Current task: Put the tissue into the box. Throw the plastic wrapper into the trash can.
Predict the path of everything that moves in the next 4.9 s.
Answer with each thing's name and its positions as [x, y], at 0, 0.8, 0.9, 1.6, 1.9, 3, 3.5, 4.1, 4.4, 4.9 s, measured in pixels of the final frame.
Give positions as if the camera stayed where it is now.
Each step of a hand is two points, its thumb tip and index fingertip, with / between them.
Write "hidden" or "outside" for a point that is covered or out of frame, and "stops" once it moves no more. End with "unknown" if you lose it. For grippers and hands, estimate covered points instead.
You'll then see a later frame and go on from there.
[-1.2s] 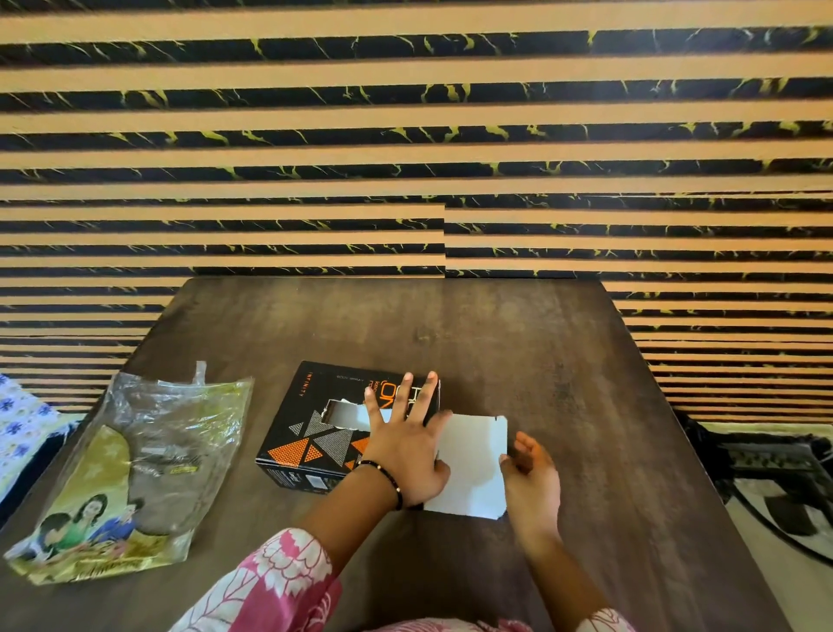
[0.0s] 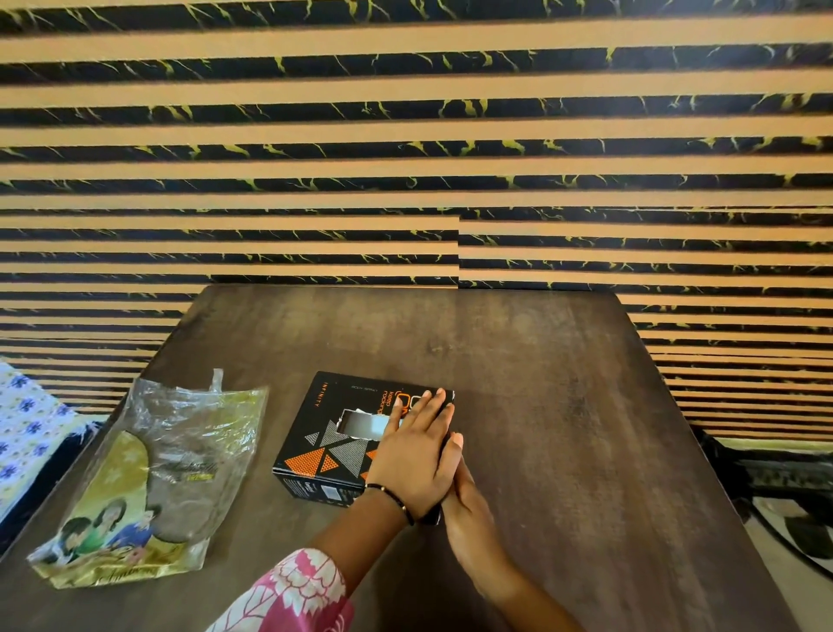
black and orange cardboard box: [364, 440] [385, 440] [388, 427] [405, 311] [410, 296] [416, 293] stops
clear and yellow plastic wrapper: [159, 482] [159, 482] [159, 482] [159, 482] [159, 482] [214, 486] [328, 462] [348, 451] [347, 439] [379, 469]
left hand: [457, 434]/[453, 393] [357, 430]/[357, 391] [363, 414]/[361, 376] [394, 289]/[387, 266] [399, 275]/[391, 254] [232, 470]/[191, 453] [279, 443]/[239, 416] [280, 548]/[253, 455] [262, 500]/[280, 457] [302, 521]/[298, 464]
right hand: [439, 475]/[445, 434] [385, 444]/[415, 406] [389, 429]/[417, 394] [412, 290]/[428, 265] [415, 273]/[429, 252] [297, 488]/[293, 459] [333, 501]/[337, 462] [299, 536]/[305, 476] [297, 513]/[315, 454] [309, 537]/[334, 485]

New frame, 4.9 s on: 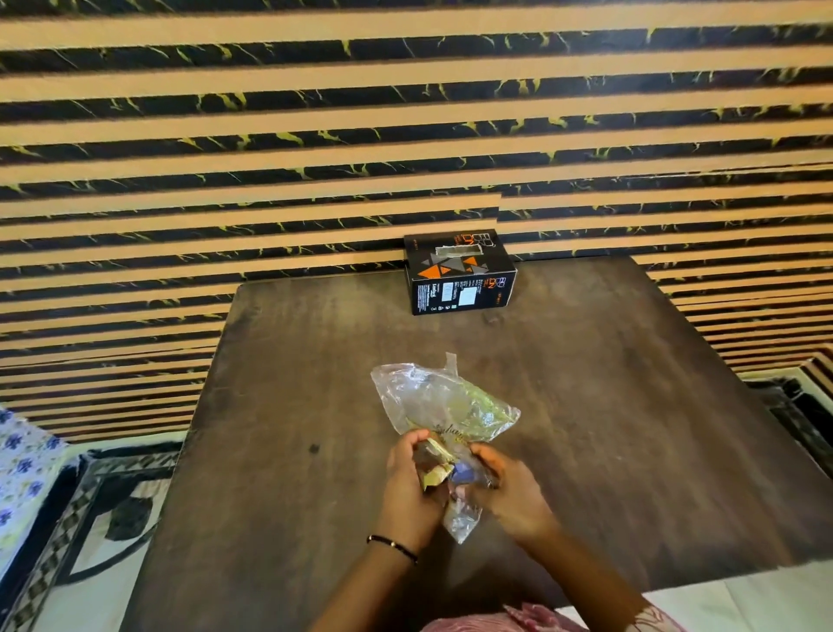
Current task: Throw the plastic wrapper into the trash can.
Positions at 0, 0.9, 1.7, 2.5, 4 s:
clear and yellow plastic wrapper: [446, 440] [634, 487] [824, 501] outside [772, 430]
left hand: [448, 482]/[435, 431] outside outside outside [746, 399]/[736, 395]
right hand: [457, 495]/[460, 448] outside outside outside outside

